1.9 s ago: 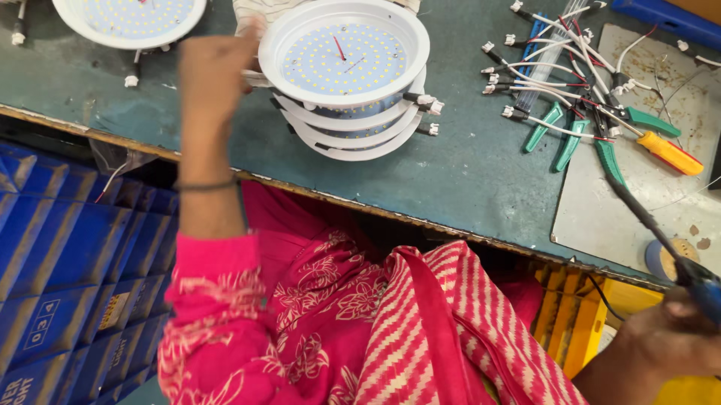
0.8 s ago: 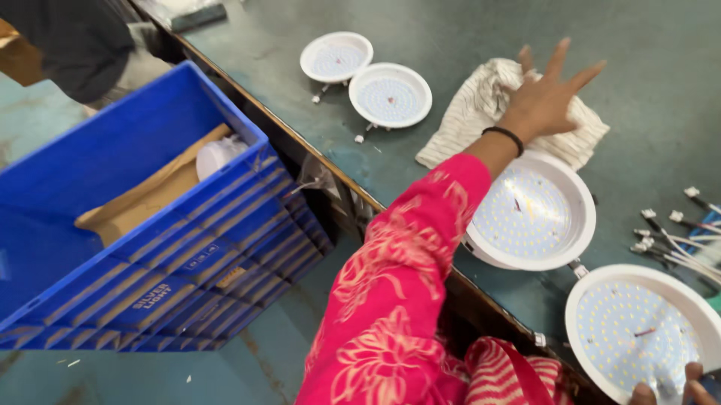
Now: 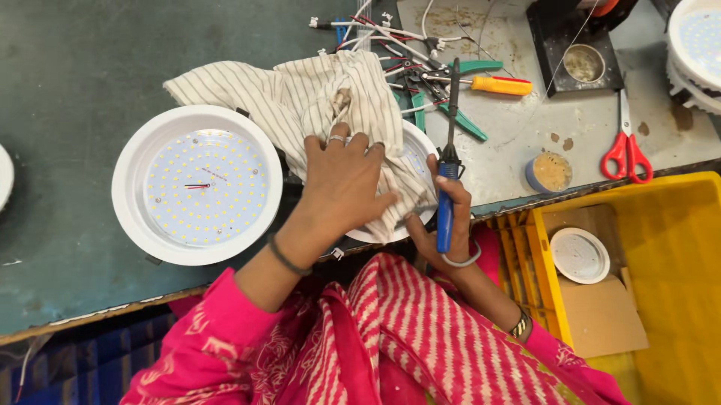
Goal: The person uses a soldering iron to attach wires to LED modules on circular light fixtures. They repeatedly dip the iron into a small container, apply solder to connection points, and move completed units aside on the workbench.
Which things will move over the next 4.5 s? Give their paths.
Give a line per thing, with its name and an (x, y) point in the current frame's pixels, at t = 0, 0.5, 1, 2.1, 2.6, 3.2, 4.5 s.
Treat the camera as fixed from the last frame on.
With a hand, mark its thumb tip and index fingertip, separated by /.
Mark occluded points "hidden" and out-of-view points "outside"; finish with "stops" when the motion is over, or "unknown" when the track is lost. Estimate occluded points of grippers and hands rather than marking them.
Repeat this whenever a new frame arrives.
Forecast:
blue-handled soldering iron: (448, 166) (445, 167) (460, 199) (446, 208) (587, 157) (592, 153) (460, 137)
striped white cloth: (310, 113) (267, 46) (252, 70) stops
small blue flux container: (549, 172) (549, 172) (549, 172) (549, 172) (549, 172) (518, 177) (420, 179)
round white LED light fixture: (403, 182) (376, 177) (382, 185) (369, 192) (385, 180) (389, 190) (388, 182)
left hand: (388, 187)/(375, 161) (339, 110)/(336, 84) (378, 187)/(379, 182) (355, 185)/(350, 173) (393, 191)/(387, 188) (389, 196)/(385, 189) (379, 189)/(376, 183)
right hand: (407, 213)/(438, 182) (403, 211)/(434, 183) (412, 235)/(448, 218) (416, 240)/(438, 230) (499, 186)/(558, 177) (494, 196)/(572, 165) (409, 197)/(438, 164)

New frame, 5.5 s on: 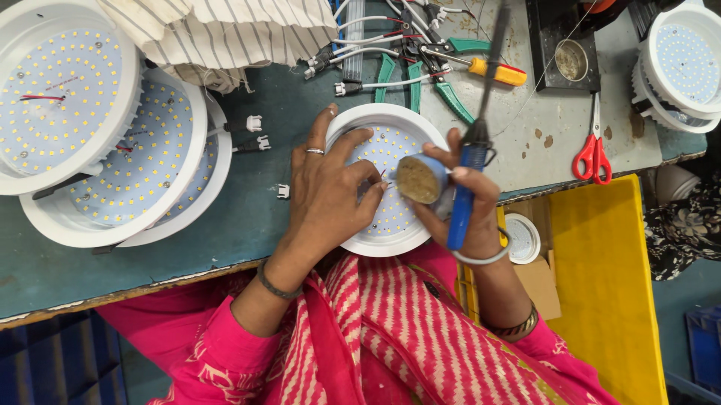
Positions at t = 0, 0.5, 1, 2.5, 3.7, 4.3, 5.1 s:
blue-handled soldering iron: (475, 141) (609, 136) (594, 165) (535, 174) (537, 163) (583, 190) (502, 195)
small blue flux container: (421, 179) (523, 150) (518, 154) stops
left hand: (382, 187)/(374, 181) (376, 186)/(370, 185) (371, 187)/(365, 187) (381, 186)/(375, 185) (384, 184)/(378, 181) (381, 188)/(376, 187) (368, 180)/(363, 179)
right hand: (404, 200)/(456, 176) (499, 164)/(584, 151) (563, 186)/(595, 170) (552, 176)/(539, 169) (559, 162)/(546, 156) (616, 186)/(603, 188) (539, 194)/(526, 190)

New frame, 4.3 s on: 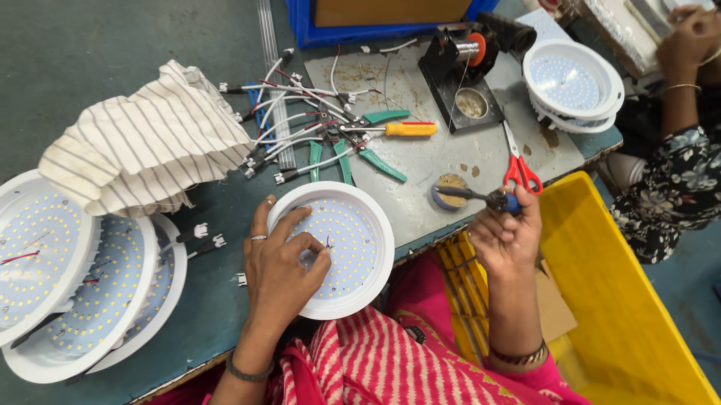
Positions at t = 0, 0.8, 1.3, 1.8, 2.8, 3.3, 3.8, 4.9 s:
blue-handled soldering iron: (498, 201) (428, 228) (422, 232) (416, 234) (417, 235) (483, 216) (477, 230) (523, 223)
round white LED light fixture: (329, 250) (319, 241) (316, 242) (317, 242) (316, 242) (321, 243) (308, 245) (327, 230)
left hand: (322, 254)/(317, 254) (309, 251)/(305, 251) (310, 251)/(306, 253) (311, 253)/(305, 255) (311, 250)/(306, 252) (314, 253)/(308, 252) (254, 245)/(266, 229) (325, 185)/(341, 154)
right hand: (522, 190)/(510, 195) (454, 219)/(445, 218) (447, 225)/(437, 226) (439, 227)/(430, 227) (440, 228)/(430, 227) (511, 214)/(500, 210) (499, 229)/(487, 225) (563, 231)/(541, 228)

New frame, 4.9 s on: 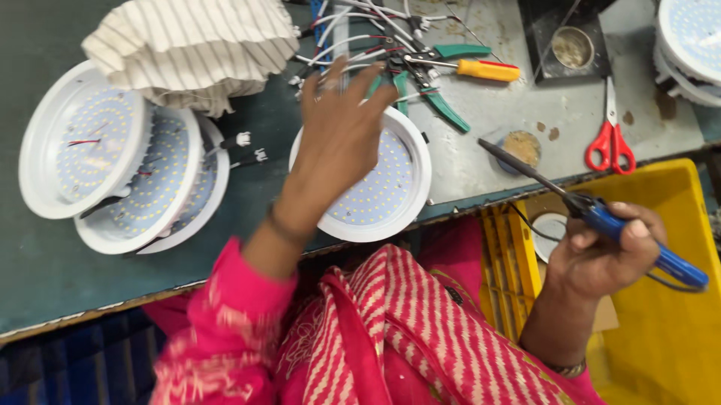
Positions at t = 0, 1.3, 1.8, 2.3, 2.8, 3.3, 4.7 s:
blue-handled soldering iron: (590, 210) (417, 156) (496, 146) (563, 125) (515, 109) (407, 149) (532, 108)
small blue flux container: (519, 151) (519, 151) (519, 151) (519, 151) (474, 166) (389, 189) (474, 138)
round white LED light fixture: (363, 172) (342, 186) (345, 187) (351, 194) (348, 188) stops
left hand: (370, 124)/(393, 92) (342, 189)/(342, 175) (339, 193)/(332, 195) (354, 202)/(349, 193) (348, 200)/(343, 198) stops
right hand: (641, 229)/(612, 221) (441, 188)/(432, 150) (518, 198)/(515, 157) (494, 169)/(550, 135) (455, 188)/(519, 130) (374, 209)/(388, 179) (453, 158)/(503, 133)

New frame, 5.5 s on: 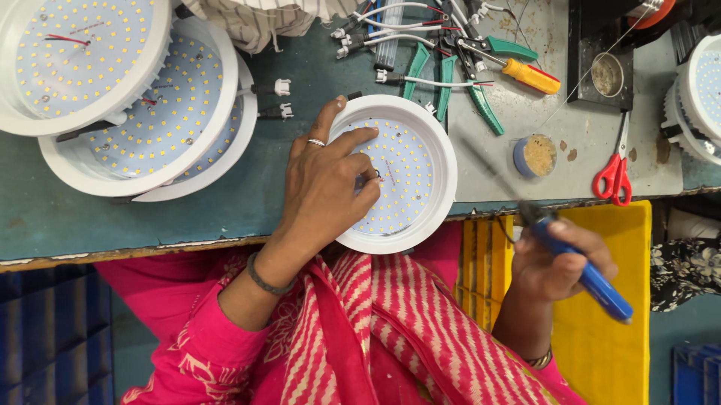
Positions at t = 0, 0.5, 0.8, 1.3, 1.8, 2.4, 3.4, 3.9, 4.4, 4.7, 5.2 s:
blue-handled soldering iron: (541, 223) (484, 227) (491, 226) (486, 225) (490, 223) (499, 220) (565, 197) (593, 187) (571, 200) (572, 203) (459, 153)
round white LED light fixture: (383, 174) (374, 178) (373, 177) (372, 177) (371, 177) (372, 177) hidden hidden outside outside hidden
round white LED light fixture: (77, 43) (77, 43) (77, 43) (77, 43) (77, 43) (77, 43) (77, 43) (77, 43) outside (401, 187) (374, 172)
right hand: (579, 262)/(579, 232) (506, 238)/(499, 224) (516, 237)/(508, 223) (508, 231)/(498, 218) (515, 229)/(506, 216) (527, 228)/(519, 215) (628, 225)/(608, 219) (617, 221)/(583, 208) (590, 250)/(592, 209) (551, 248)/(563, 218) (418, 197)/(449, 169)

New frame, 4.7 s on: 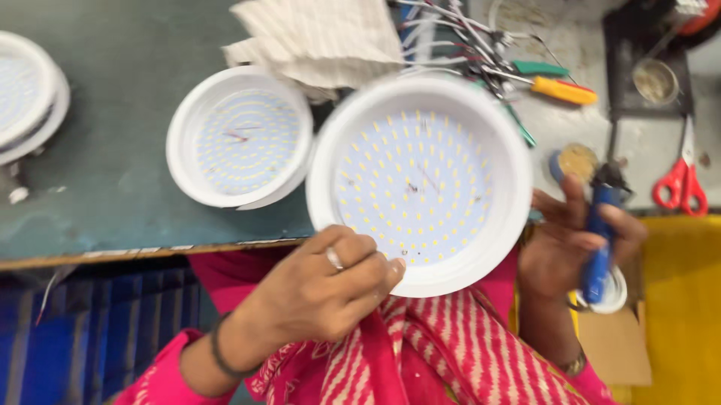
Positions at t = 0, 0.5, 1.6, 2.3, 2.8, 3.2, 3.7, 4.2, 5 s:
blue-handled soldering iron: (606, 194) (486, 157) (482, 146) (553, 87) (558, 121) (561, 146) (574, 175) (479, 182) (489, 189)
round white LED light fixture: (419, 186) (407, 178) (404, 187) (393, 165) (382, 164) (403, 165) (396, 172) (395, 172) (408, 177)
left hand: (372, 286)/(388, 260) (395, 238)/(382, 199) (401, 176)/(386, 170) (453, 201)/(442, 193) (452, 203)/(445, 194) (415, 196)/(411, 189) (401, 194)/(392, 174) (395, 186)/(392, 165) (388, 182)/(395, 177)
right hand: (587, 242)/(601, 210) (450, 201)/(475, 171) (454, 188)/(472, 161) (530, 99)/(563, 57) unknown

